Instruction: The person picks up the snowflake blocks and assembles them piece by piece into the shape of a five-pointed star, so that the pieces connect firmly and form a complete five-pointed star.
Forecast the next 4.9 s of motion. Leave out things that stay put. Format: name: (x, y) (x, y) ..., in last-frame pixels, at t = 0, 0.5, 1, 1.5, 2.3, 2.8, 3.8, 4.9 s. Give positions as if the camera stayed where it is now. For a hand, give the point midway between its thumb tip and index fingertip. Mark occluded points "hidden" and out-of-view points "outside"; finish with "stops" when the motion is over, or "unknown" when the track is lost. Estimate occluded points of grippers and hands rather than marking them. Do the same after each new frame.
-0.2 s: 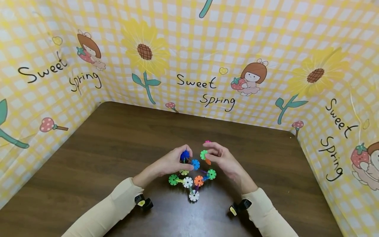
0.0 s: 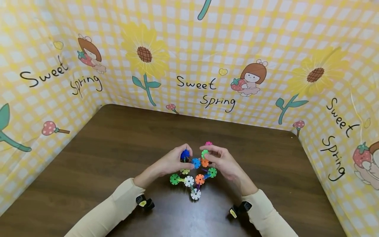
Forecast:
multicolored snowflake block star assembly: (193, 177) (193, 169) (195, 166) (197, 164) (199, 173) (196, 176) stops
green and orange snowflake block pair: (205, 158) (206, 152) (207, 151) (208, 149) (205, 153) (201, 156) (197, 154) (194, 147)
pink snowflake block: (209, 144) (209, 144) (209, 144) (209, 144) (209, 144) (209, 144) (209, 149) (205, 159)
left hand: (187, 160) (185, 155) (187, 152) (189, 150) (196, 153) (194, 161) (192, 158) (190, 152)
right hand: (196, 150) (202, 150) (204, 149) (204, 148) (199, 149) (206, 140) (202, 148) (196, 160)

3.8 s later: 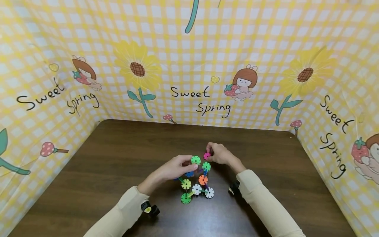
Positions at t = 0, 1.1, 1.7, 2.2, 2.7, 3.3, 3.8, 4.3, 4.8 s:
multicolored snowflake block star assembly: (195, 182) (195, 183) (197, 181) (198, 179) (198, 176) (197, 178) (199, 172) stops
green and orange snowflake block pair: (195, 162) (192, 155) (193, 153) (192, 153) (193, 152) (189, 157) (189, 155) (189, 155) (191, 151)
pink snowflake block: (207, 156) (203, 166) (202, 167) (201, 163) (200, 163) (198, 168) (199, 163) (201, 162) (202, 160)
left hand: (190, 166) (188, 160) (190, 158) (190, 158) (190, 156) (192, 165) (191, 162) (193, 162) (190, 158)
right hand: (201, 156) (194, 168) (193, 170) (194, 166) (194, 164) (203, 168) (206, 163) (205, 160) (207, 157)

